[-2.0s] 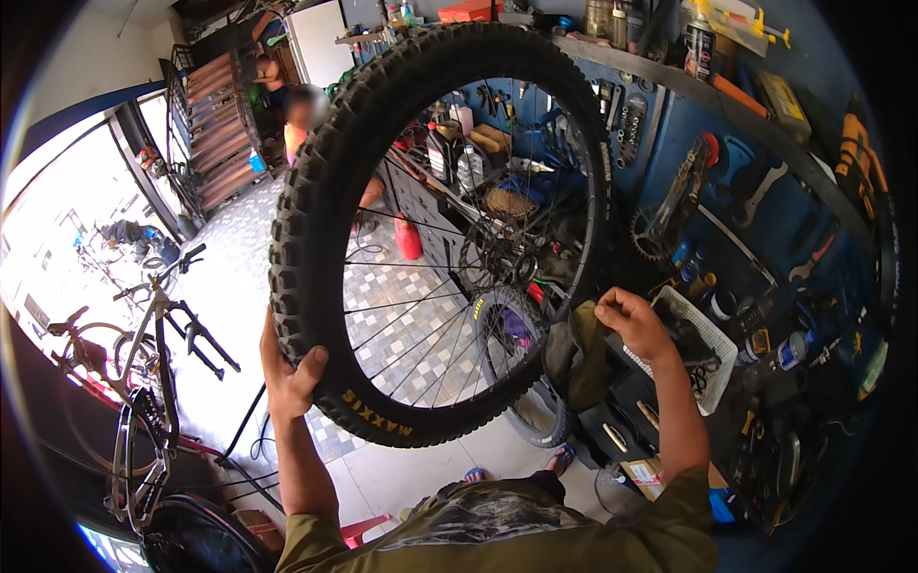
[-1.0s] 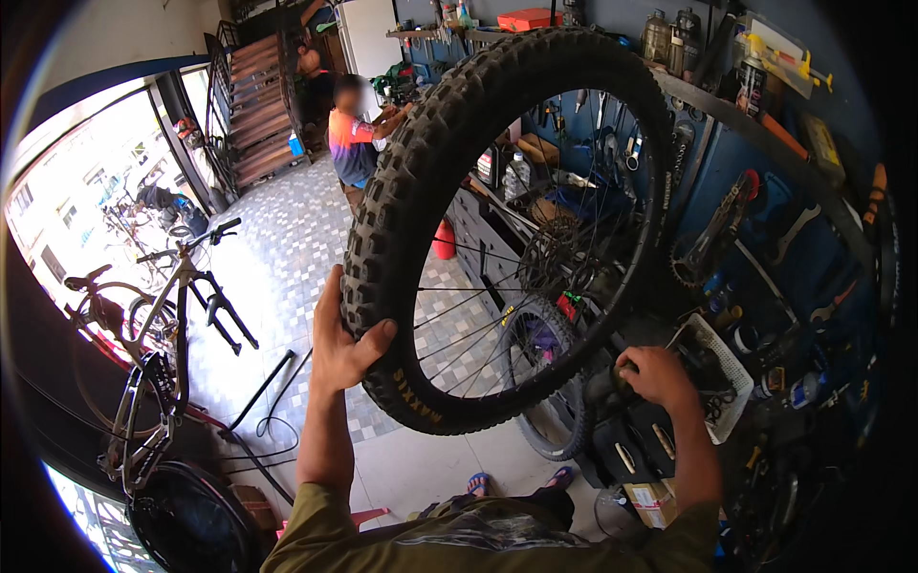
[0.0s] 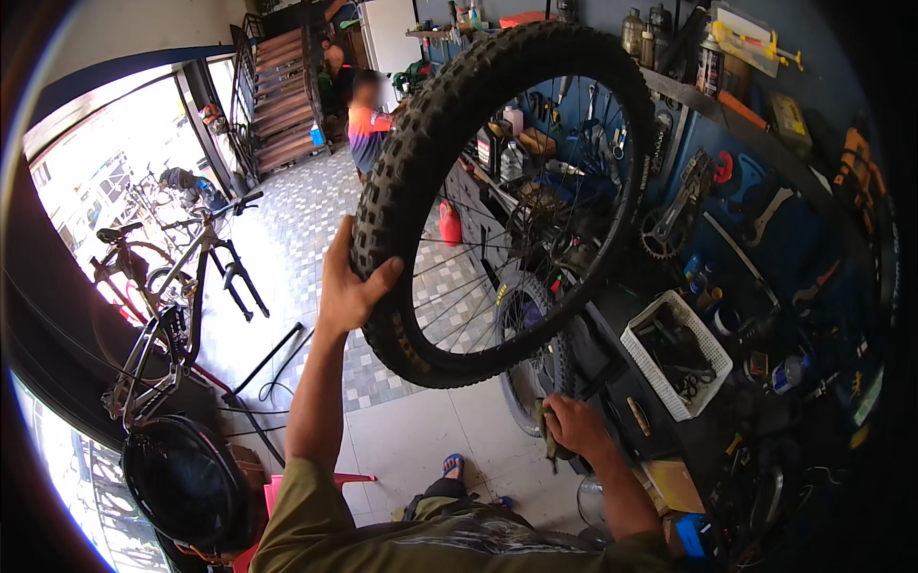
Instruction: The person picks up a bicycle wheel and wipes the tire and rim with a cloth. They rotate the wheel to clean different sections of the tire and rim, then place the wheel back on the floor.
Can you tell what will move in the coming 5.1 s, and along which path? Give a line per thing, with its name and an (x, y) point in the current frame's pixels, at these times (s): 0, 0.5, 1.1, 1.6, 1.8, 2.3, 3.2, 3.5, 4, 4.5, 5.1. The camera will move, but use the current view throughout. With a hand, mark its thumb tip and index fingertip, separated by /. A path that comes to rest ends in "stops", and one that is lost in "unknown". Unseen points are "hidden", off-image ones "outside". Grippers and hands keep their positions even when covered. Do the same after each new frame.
black Maxxis bicycle wheel: (505, 206) (471, 216) (457, 196) (472, 189) (471, 186) (464, 195) (454, 211) (454, 210) (454, 212) (451, 211) (459, 202)
olive green cloth: (551, 430) (500, 411) (518, 379) (567, 409) (555, 404) (590, 330) (573, 341) (575, 340) (570, 349) (569, 352) (564, 362)
left hand: (398, 262)/(377, 230) (389, 296)/(366, 262) (381, 254)/(369, 218) (384, 256)/(369, 219) (382, 256)/(367, 221) (377, 244)/(367, 218) (362, 244)/(353, 244) (364, 245)/(355, 244) (359, 251)/(354, 243) (364, 249)/(354, 243) (371, 238)/(362, 232)
right hand: (546, 415)/(547, 405) (525, 413)/(515, 395) (543, 371)/(531, 361) (570, 396)/(579, 393) (565, 380)/(566, 384) (641, 309)/(623, 288) (575, 327)/(588, 281) (579, 329)/(592, 279) (568, 335)/(583, 286) (571, 338)/(579, 295) (560, 347)/(562, 312)

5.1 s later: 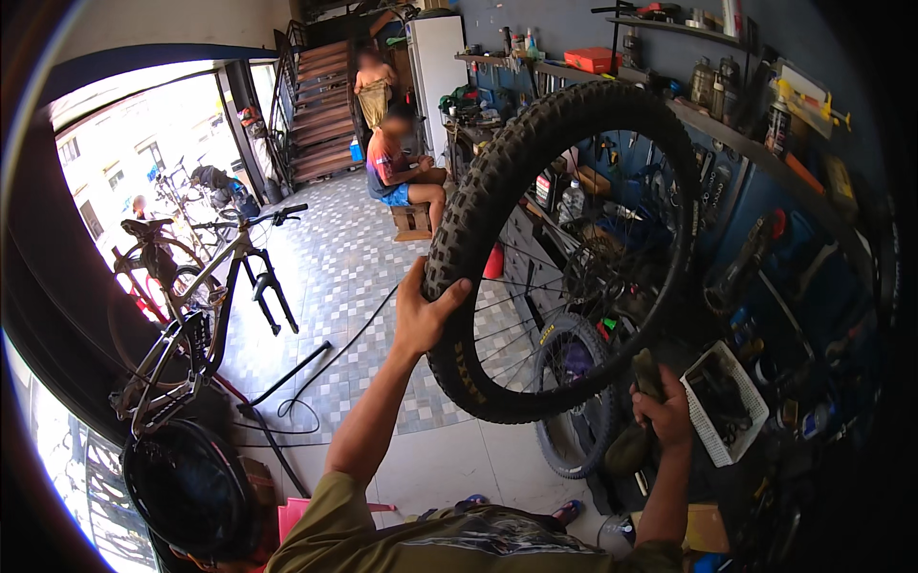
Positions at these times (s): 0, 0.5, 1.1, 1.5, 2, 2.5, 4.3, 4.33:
olive green cloth: (638, 415) (634, 342) (633, 298) (633, 297) (613, 366) (631, 298) (610, 376) (609, 377)
left hand: (468, 282)/(449, 272) (464, 282)/(447, 264) (477, 291)/(454, 274) (476, 285)/(454, 267) (474, 290)/(451, 274) (475, 287)/(451, 274) (476, 308)/(450, 291) (475, 307)/(450, 291)
right hand: (637, 402)/(639, 367) (631, 368)/(630, 337) (634, 324)/(629, 300) (630, 318)/(629, 299) (623, 304)/(618, 308) (623, 324)/(627, 298) (625, 315)/(622, 314) (627, 313)/(621, 317)

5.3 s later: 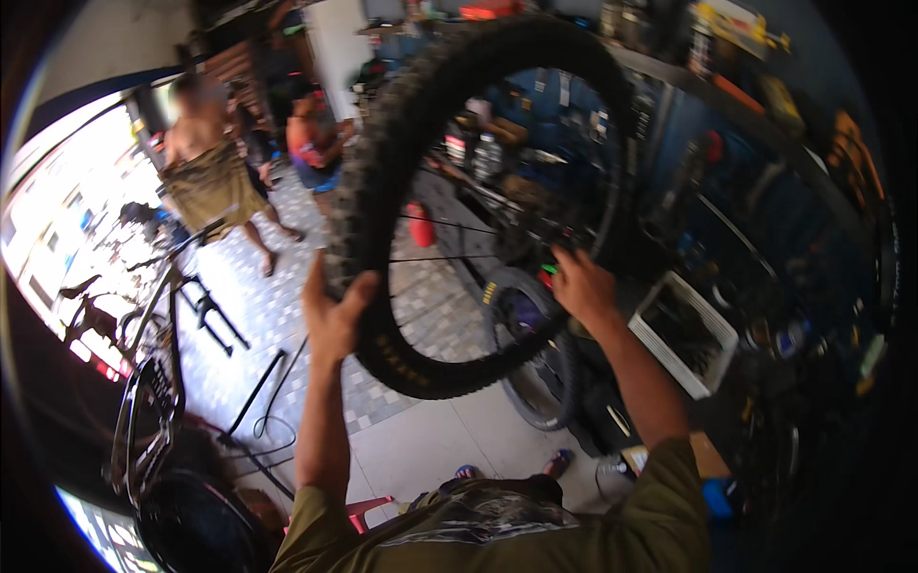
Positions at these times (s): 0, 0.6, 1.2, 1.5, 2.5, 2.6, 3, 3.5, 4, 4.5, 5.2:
black Maxxis bicycle wheel: (483, 208) (496, 207) (505, 206) (510, 205) (506, 203) (502, 204) (497, 201) (494, 204) (497, 204) stops
olive green cloth: (564, 249) (573, 246) (554, 334) (555, 332) (552, 317) (534, 319) (571, 242) (573, 337) (550, 320) (570, 280) (526, 333)
left hand: (376, 273)/(353, 242) (375, 270)/(345, 243) (375, 273)/(339, 239) (378, 274)/(343, 239) (374, 266)/(352, 231) (371, 267)/(349, 233) (363, 275)/(344, 242) (363, 260)/(348, 231) (368, 268)/(348, 235) (365, 256)/(344, 230) (361, 269)/(340, 241)
right hand: (560, 274)/(558, 249) (573, 268)/(564, 248) (578, 262)/(572, 268) (566, 268)/(562, 253) (564, 253)/(554, 250) (563, 255)/(550, 249) (573, 256)/(557, 247) (583, 273)/(577, 262) (548, 268)/(545, 258) (565, 262)/(560, 237) (545, 263)/(555, 243)

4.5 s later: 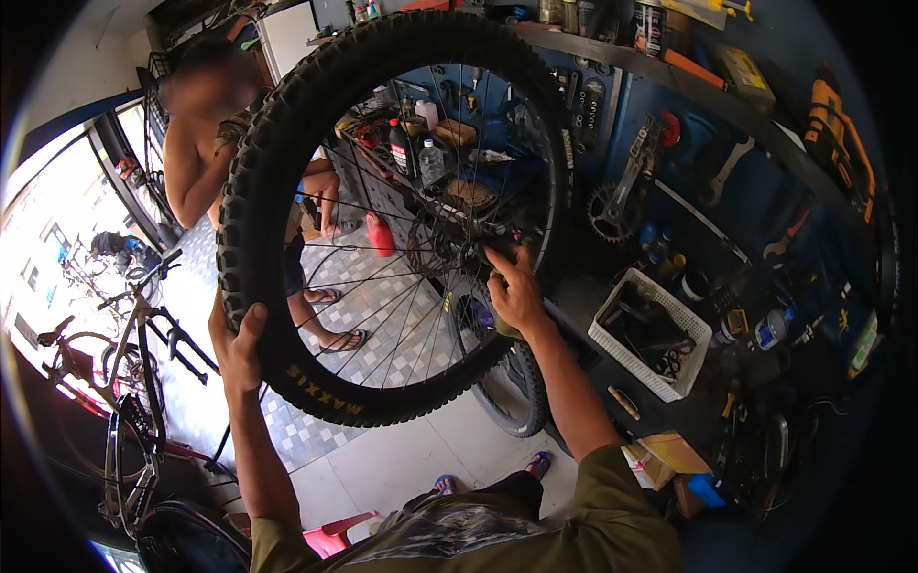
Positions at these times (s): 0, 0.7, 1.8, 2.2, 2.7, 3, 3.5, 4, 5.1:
olive green cloth: (502, 294) (458, 355) (474, 354) (470, 350) (476, 326) (506, 256) (536, 244) (501, 263) (477, 347)
left hand: (261, 303)/(250, 274) (260, 316)/(247, 286) (260, 321)/(248, 292) (262, 329)/(246, 297) (264, 324)/(245, 289) (260, 319)/(245, 286) (254, 323)/(246, 294) (263, 327)/(247, 290) (267, 343)/(244, 304)
right hand: (495, 275)/(486, 248) (470, 279)/(480, 256) (494, 290)/(486, 285) (472, 284)/(472, 277) (479, 297)/(493, 261) (506, 288)/(492, 253) (542, 269)/(525, 242) (495, 286)/(491, 268) (486, 283)/(482, 291)

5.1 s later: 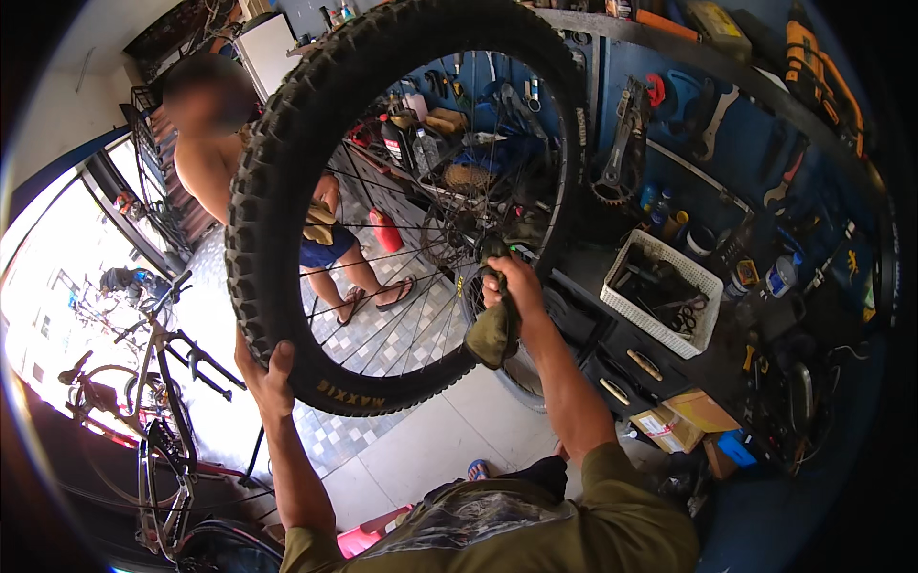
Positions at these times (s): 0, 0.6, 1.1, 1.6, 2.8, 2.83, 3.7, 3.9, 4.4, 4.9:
black Maxxis bicycle wheel: (410, 206) (398, 220) (393, 225) (393, 218) (398, 217) (398, 217) (394, 225) (397, 221) (391, 224) (390, 236)
olive green cloth: (492, 322) (512, 232) (505, 348) (480, 324) (526, 229) (528, 237) (478, 306) (457, 319) (464, 286) (511, 278)
left hand: (285, 340)/(259, 307) (280, 326)/(266, 299) (287, 340)/(270, 315) (286, 342)/(265, 312) (247, 303)/(249, 299) (248, 303)/(251, 299) (270, 350)/(263, 335) (272, 351)/(266, 334) (267, 348)/(260, 333) (272, 353)/(270, 342)
right hand: (493, 258)/(490, 266) (520, 250)/(498, 234) (504, 278)/(499, 278) (477, 274)/(479, 252) (527, 248)/(522, 220) (526, 251)/(523, 224) (459, 269)/(458, 258) (462, 259)/(457, 259) (470, 279)/(460, 259) (517, 296)/(505, 269)

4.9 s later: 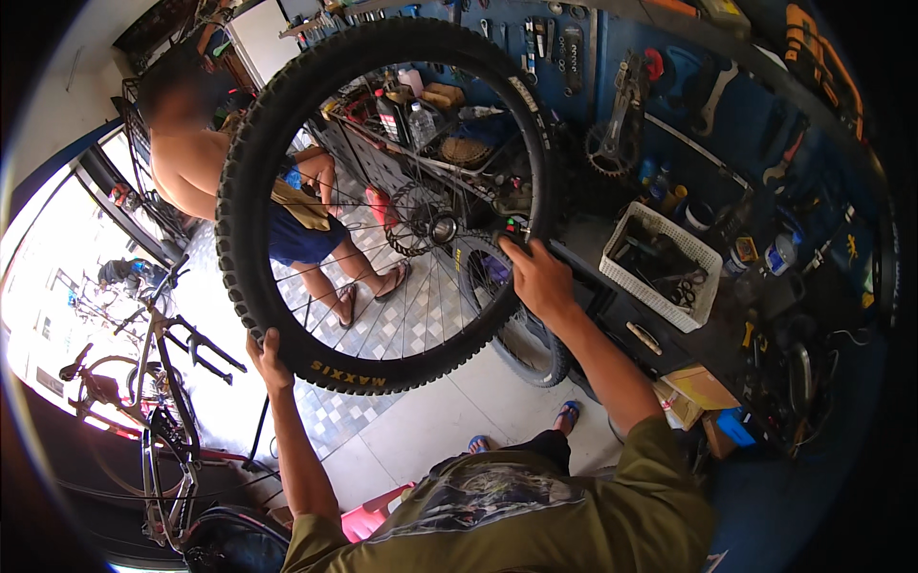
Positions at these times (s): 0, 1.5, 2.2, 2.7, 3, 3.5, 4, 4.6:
black Maxxis bicycle wheel: (387, 206) (353, 272) (374, 429) (349, 429) (352, 429) (370, 376) (383, 216) (386, 207)
olive green cloth: (511, 246) (584, 421) (616, 469) (600, 445) (613, 482) (593, 459) (587, 419) (519, 246)
left hand: (269, 327)/(267, 317) (203, 379)/(178, 336) (382, 438)/(395, 421) (352, 448)/(314, 434) (337, 442)/(317, 440) (308, 378)/(300, 360) (286, 353)/(259, 306) (272, 306)/(247, 261)
right hand: (517, 265)/(505, 237) (586, 388)/(595, 390) (605, 473)/(625, 465) (585, 443)/(602, 430) (605, 477)/(622, 468) (582, 447)/(594, 440) (582, 390)/(594, 377) (522, 267)/(517, 247)

